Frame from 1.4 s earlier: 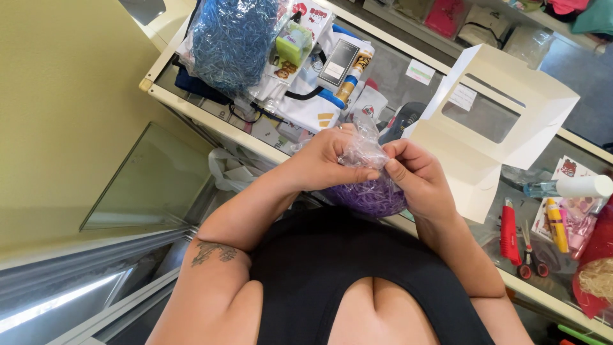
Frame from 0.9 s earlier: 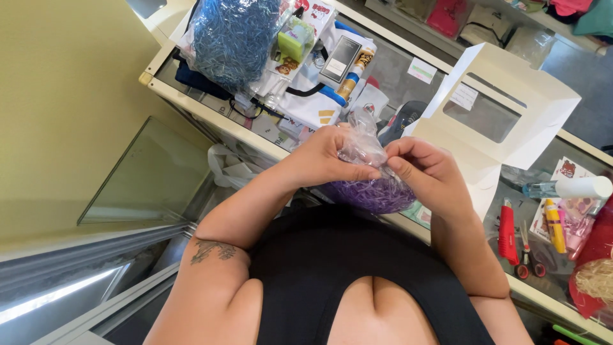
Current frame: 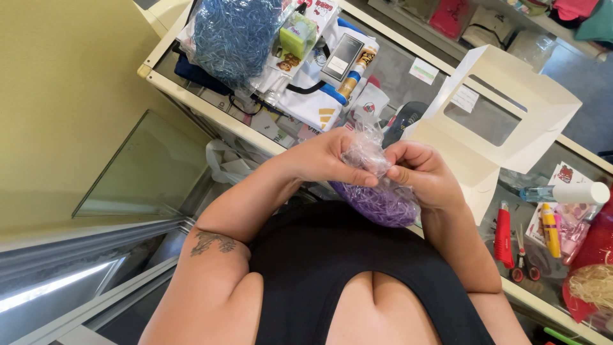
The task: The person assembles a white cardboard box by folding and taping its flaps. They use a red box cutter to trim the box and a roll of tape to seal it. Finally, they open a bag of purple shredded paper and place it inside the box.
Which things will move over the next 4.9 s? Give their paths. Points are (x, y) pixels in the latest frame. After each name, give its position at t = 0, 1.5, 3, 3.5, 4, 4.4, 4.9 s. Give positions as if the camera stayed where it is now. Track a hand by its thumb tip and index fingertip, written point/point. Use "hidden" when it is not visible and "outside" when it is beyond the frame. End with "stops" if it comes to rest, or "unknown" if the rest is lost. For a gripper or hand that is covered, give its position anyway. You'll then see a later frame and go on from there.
clear plastic bag of purple shredded paper: (375, 189) (387, 167) (380, 160) (384, 153) (380, 147) (382, 150) (394, 143)
left hand: (375, 186)/(378, 178) (386, 155)/(385, 149) (382, 143)/(385, 143) (395, 133)/(396, 135) (394, 137)/(390, 131) (396, 146)/(391, 132) (385, 134)/(384, 119)
right hand: (385, 175)/(386, 170) (397, 151)/(397, 148) (405, 127)/(410, 130) (398, 136)/(410, 134) (400, 134)/(405, 139) (403, 134)/(407, 138) (419, 116)/(428, 111)

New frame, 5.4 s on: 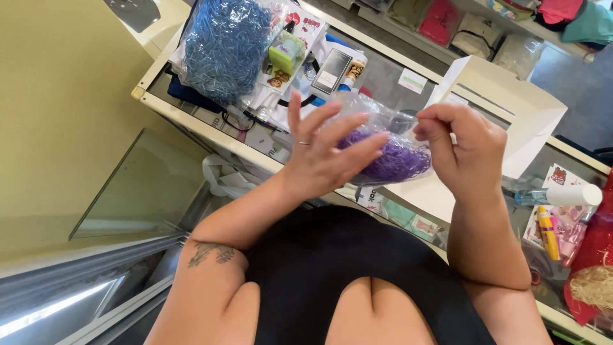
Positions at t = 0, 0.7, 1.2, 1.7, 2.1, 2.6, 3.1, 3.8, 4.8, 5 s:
clear plastic bag of purple shredded paper: (385, 149) (388, 146) (389, 146) (388, 151) (389, 150) (393, 155) (397, 158) (385, 139) (392, 132) (380, 136)
left hand: (384, 143)/(378, 124) (379, 122)/(383, 132) (378, 130)/(381, 137) (381, 136)/(382, 141) (376, 141)/(380, 149) (384, 143)/(386, 152) (397, 146)/(395, 154) (361, 146)/(350, 97) (335, 149)/(336, 137) (321, 143)/(308, 119)
right hand: (428, 114)/(423, 117) (400, 138)/(403, 142) (400, 132)/(407, 130) (395, 139)/(402, 137) (409, 140)/(411, 144) (416, 135)/(410, 134) (413, 134)/(418, 129) (428, 124)/(431, 123) (443, 133)/(435, 109) (441, 148)/(438, 124)

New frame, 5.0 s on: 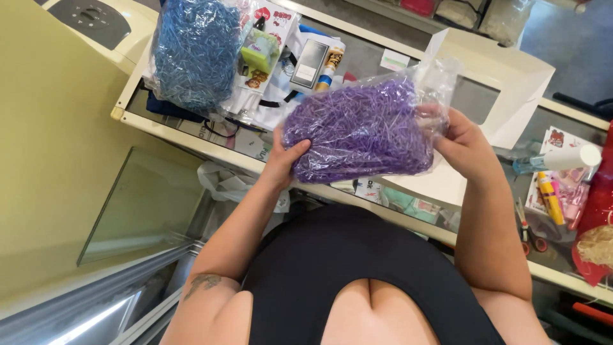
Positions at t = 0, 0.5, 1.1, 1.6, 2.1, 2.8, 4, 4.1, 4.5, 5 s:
clear plastic bag of purple shredded paper: (364, 129) (366, 131) (372, 139) (367, 137) (363, 137) (358, 135) (328, 128) (325, 127) (326, 127) (316, 133)
loose clump of purple shredded paper: hidden hidden hidden (439, 146) (450, 150) (455, 154) (445, 160) (447, 160) (437, 152) (420, 141)
left hand: (306, 144)/(291, 120) (307, 140)/(290, 100) (315, 143)/(292, 100) (314, 139)/(293, 98) (313, 133)/(293, 94) (310, 126)/(295, 87) (359, 144)/(360, 131) stops
right hand: (426, 135)/(420, 111) (440, 141)/(430, 134) (407, 160)/(414, 126) (440, 157)/(445, 137) (441, 157)/(446, 132) (454, 158)/(451, 137) (452, 168)/(453, 148) (454, 168)/(455, 149) (442, 164)/(481, 124) (406, 168)/(402, 138)

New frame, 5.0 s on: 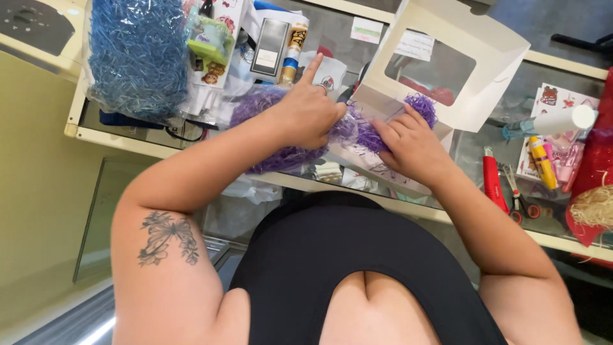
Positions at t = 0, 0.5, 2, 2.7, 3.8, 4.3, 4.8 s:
clear plastic bag of purple shredded paper: (280, 129) (248, 116) (160, 127) (132, 134) (112, 130) (100, 125) (98, 147)
loose clump of purple shredded paper: (393, 125) (407, 133) (430, 148) stops
left hand: (324, 136)/(323, 122) (288, 112)/(284, 112) (142, 119)/(123, 93) (111, 140)/(106, 117) (98, 140)/(72, 109) (82, 137)/(54, 107) (77, 159)/(43, 127)
right hand: (384, 151)/(375, 121) (400, 157)/(395, 142) (272, 98)/(282, 95) (282, 90)/(281, 89) (306, 97)/(300, 77) (288, 154)/(306, 156) (224, 147)/(238, 153)

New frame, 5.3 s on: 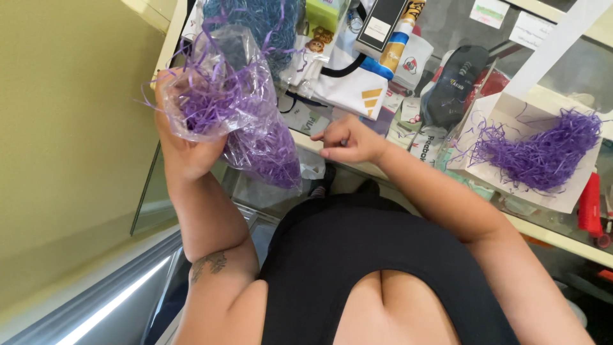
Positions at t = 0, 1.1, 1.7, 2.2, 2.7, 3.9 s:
clear plastic bag of purple shredded paper: (237, 110) (301, 98) (347, 86) (410, 89) hidden (498, 102)
left hand: (221, 124)/(190, 83) (288, 102)/(267, 65) (333, 89)/(316, 50) (451, 37)/(422, 31) unknown
right hand: (321, 149)/(333, 153) (417, 96)/(451, 75) (422, 146)/(429, 129) (407, 169)/(406, 161) (425, 184)/(418, 170) outside

